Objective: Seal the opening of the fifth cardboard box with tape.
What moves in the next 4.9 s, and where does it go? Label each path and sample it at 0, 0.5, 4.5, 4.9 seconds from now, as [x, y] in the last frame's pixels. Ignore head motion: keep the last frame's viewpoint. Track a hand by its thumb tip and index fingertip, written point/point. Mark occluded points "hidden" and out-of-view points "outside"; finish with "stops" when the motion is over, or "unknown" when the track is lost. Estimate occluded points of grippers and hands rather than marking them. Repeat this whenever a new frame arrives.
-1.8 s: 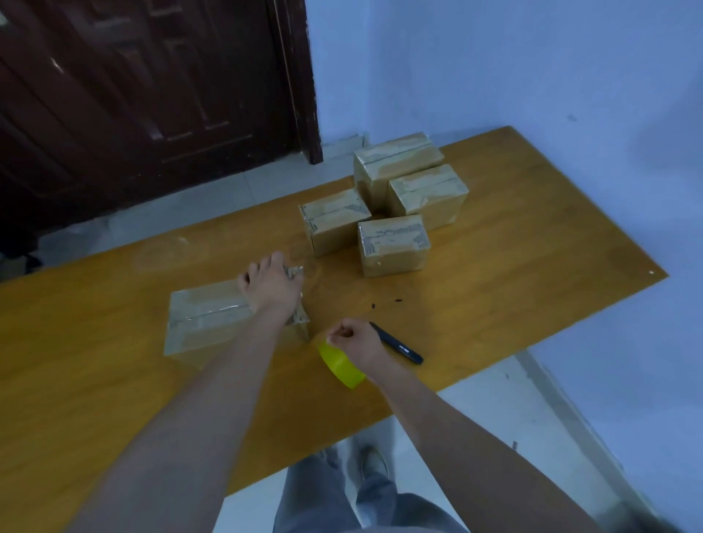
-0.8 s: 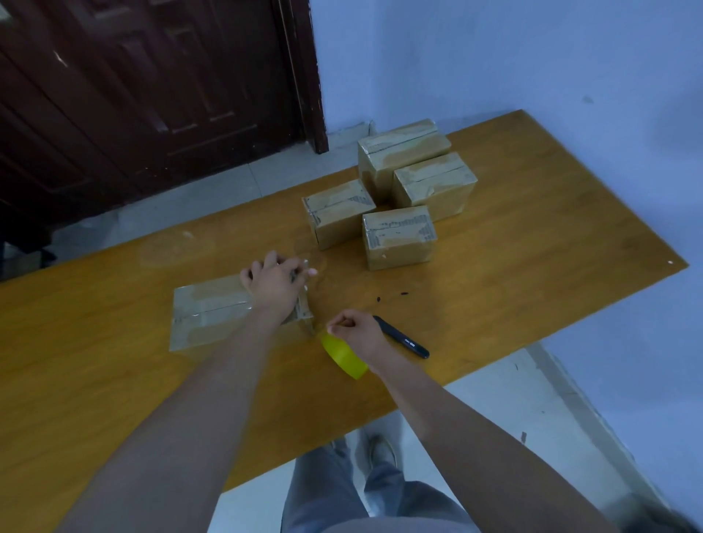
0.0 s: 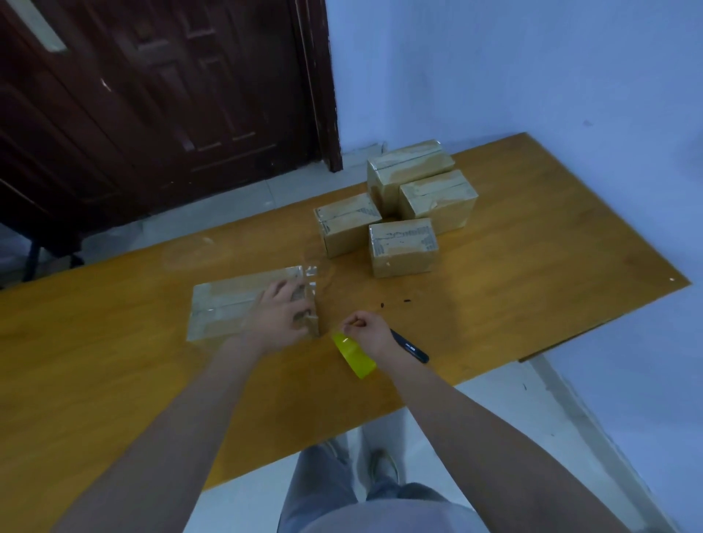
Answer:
cardboard box with yellow sticker: [253, 309] [253, 310] [268, 299] [271, 301]
yellow tape roll: [355, 354] [350, 357] [343, 316] [317, 256]
left hand: [307, 324]/[314, 312] [307, 322]/[310, 310] [208, 300]/[221, 307] [277, 216]/[268, 236]
right hand: [341, 326]/[342, 329] [336, 332]/[338, 334] [332, 299]/[341, 298] [291, 232]/[282, 241]

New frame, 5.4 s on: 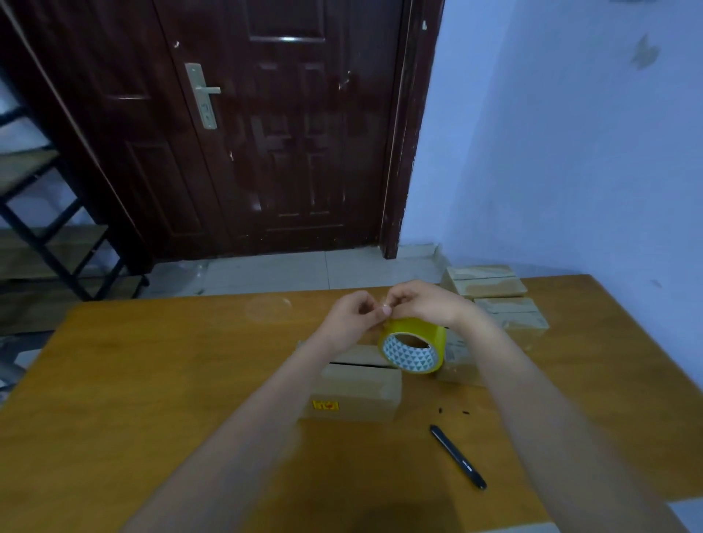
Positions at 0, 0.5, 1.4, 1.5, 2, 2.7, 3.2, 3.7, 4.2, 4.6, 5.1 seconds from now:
yellow tape roll: [413, 344] [411, 340] [385, 292] [394, 308] [445, 358] [434, 373] [424, 377] [431, 355] [418, 347] [443, 370] [436, 374]
left hand: [396, 309]/[379, 318] [376, 305]/[374, 317] [349, 295]/[357, 300] [328, 293]/[335, 296] [303, 304]/[296, 306] [301, 358]/[309, 355] [299, 358]/[306, 354] [295, 343]/[297, 344] [273, 324]/[276, 324] [276, 342]/[279, 348] [282, 349]/[285, 356]
right hand: [383, 315]/[385, 317] [376, 307]/[375, 310] [394, 277]/[388, 276] [396, 290]/[391, 292] [397, 343]/[422, 344] [408, 350]/[419, 358] [396, 355]/[407, 357] [403, 337]/[432, 348] [407, 331]/[416, 343] [417, 359]/[441, 364] [410, 362]/[431, 367]

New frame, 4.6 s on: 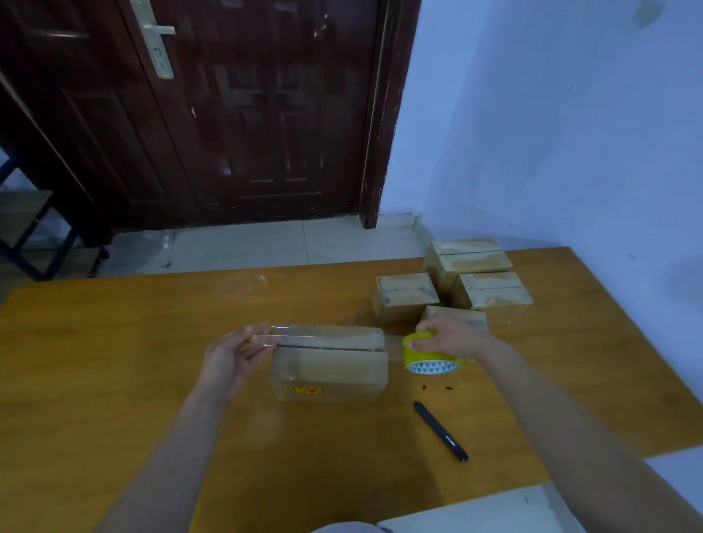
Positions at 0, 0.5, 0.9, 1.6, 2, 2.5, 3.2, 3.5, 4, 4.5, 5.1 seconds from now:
cardboard box with yellow sticker: [330, 362] [330, 362] [330, 362] [330, 362] [326, 360] [328, 364] [321, 350] stops
yellow tape roll: [432, 354] [423, 357] [416, 362] [409, 368] [409, 370] [403, 402] [372, 425] [373, 445] [383, 441] stops
black pen-shaped cutter: [440, 431] [440, 431] [440, 431] [440, 431] [440, 431] [440, 431] [440, 431] [440, 431] [433, 424] [399, 412] [402, 389]
left hand: [252, 328]/[256, 336] [259, 336]/[263, 343] [263, 331]/[260, 352] [250, 340]/[253, 351] [269, 357]/[276, 361] [274, 346]/[277, 344] [360, 384]/[337, 368] [385, 410]/[338, 357] [384, 430]/[346, 356] stops
right hand: [405, 343]/[430, 348] [397, 345]/[419, 350] [389, 350]/[411, 356] [383, 355]/[403, 362] [382, 356]/[402, 362] [383, 378]/[398, 388] [365, 406]/[373, 430] [373, 414]/[365, 431] [419, 428]/[432, 413] [387, 407]/[378, 399] [398, 385]/[399, 386]

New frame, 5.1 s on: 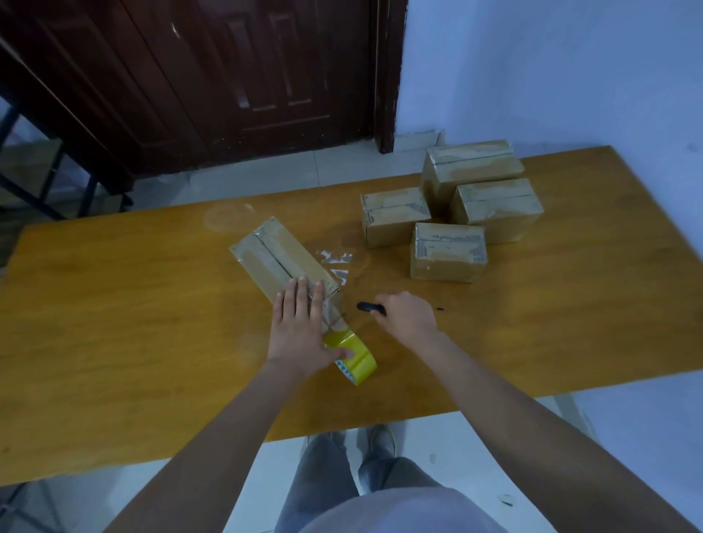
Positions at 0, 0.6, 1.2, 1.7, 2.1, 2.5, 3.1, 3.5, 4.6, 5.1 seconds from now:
cardboard box with yellow sticker: [285, 271] [286, 273] [287, 273] [290, 313] [297, 312] stops
yellow tape roll: [351, 357] [353, 360] [352, 363] [390, 331] [381, 289] [345, 242] [330, 269] [346, 339] [361, 371] [361, 371]
black pen-shaped cutter: [381, 310] [426, 327] stops
left hand: [357, 346]/[315, 276] [354, 345]/[316, 277] [320, 309]/[313, 295] [359, 289]/[327, 265] [370, 246]/[356, 257] [328, 200]/[315, 222] [344, 206]/[334, 213] [340, 218]/[335, 228] [344, 247]/[339, 265] [342, 250]/[338, 268]
right hand: [373, 305]/[377, 306] [326, 333]/[330, 324] [341, 353]/[341, 351] [375, 311]/[377, 311] [362, 252]/[362, 248] [365, 206]/[369, 202] [327, 246]/[338, 270] [344, 285]/[366, 323] [356, 323]/[366, 354] [359, 326]/[368, 354]

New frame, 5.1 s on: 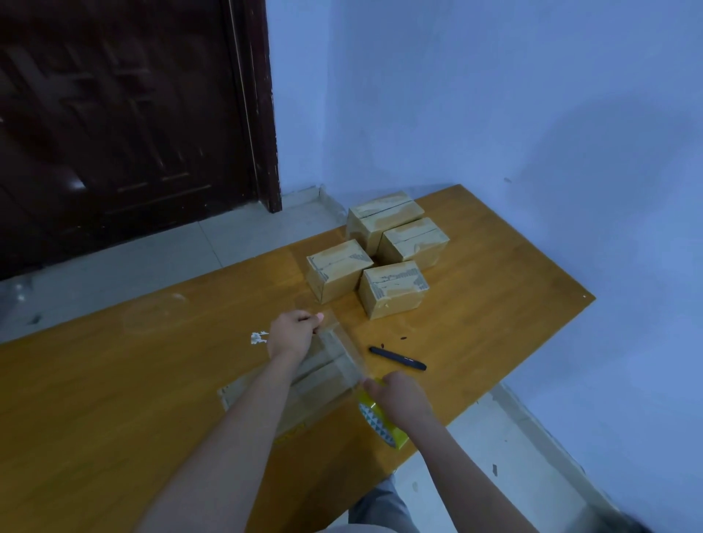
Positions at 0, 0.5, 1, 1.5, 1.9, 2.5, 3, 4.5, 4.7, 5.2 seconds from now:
cardboard box with yellow sticker: [292, 382] [292, 382] [292, 382] [271, 362] [273, 361] stops
yellow tape roll: [383, 419] [377, 419] [371, 415] [346, 392] [351, 393] [342, 409] [348, 403] [346, 405] stops
black pen-shaped cutter: [397, 357] [397, 357] [397, 357] [397, 357] [397, 357] [397, 357] [394, 358] [406, 375] [395, 381] [398, 382]
left hand: [321, 312]/[321, 330] [323, 327]/[313, 336] [315, 318]/[308, 324] [325, 338]/[324, 339] [329, 359]/[324, 349] [354, 386]/[326, 323] [355, 392]/[333, 323] [355, 393]/[332, 322] [355, 393]/[332, 323] [354, 384]/[333, 325]
right hand: [363, 377]/[384, 399] [358, 377]/[379, 402] [353, 377]/[374, 400] [340, 359]/[343, 386] [353, 380]/[352, 400] [349, 388]/[341, 388] [402, 366]/[401, 351] [401, 373]/[406, 373] [394, 383]/[401, 378] [338, 386]/[339, 387]

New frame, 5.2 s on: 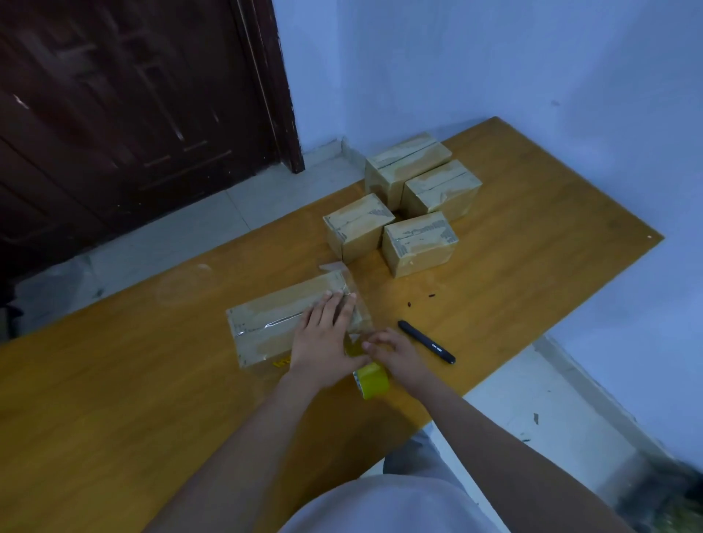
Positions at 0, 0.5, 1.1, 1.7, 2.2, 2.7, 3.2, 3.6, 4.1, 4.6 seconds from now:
left hand: [375, 347]/[350, 288] [355, 337]/[346, 302] [345, 276]/[339, 264] [344, 273]/[332, 281] [353, 295]/[350, 302] [357, 291]/[359, 289] [345, 269]/[342, 275] [352, 269]/[343, 279] [356, 264]/[353, 257] [361, 333]/[356, 322]
right hand: [360, 348]/[361, 350] [367, 364]/[366, 363] [366, 358]/[366, 361] [366, 353]/[364, 355] [365, 356]/[363, 357] [365, 356]/[364, 358] [364, 355]/[365, 356] [364, 351]/[364, 352] [364, 352]/[364, 353] [370, 353]/[370, 353]

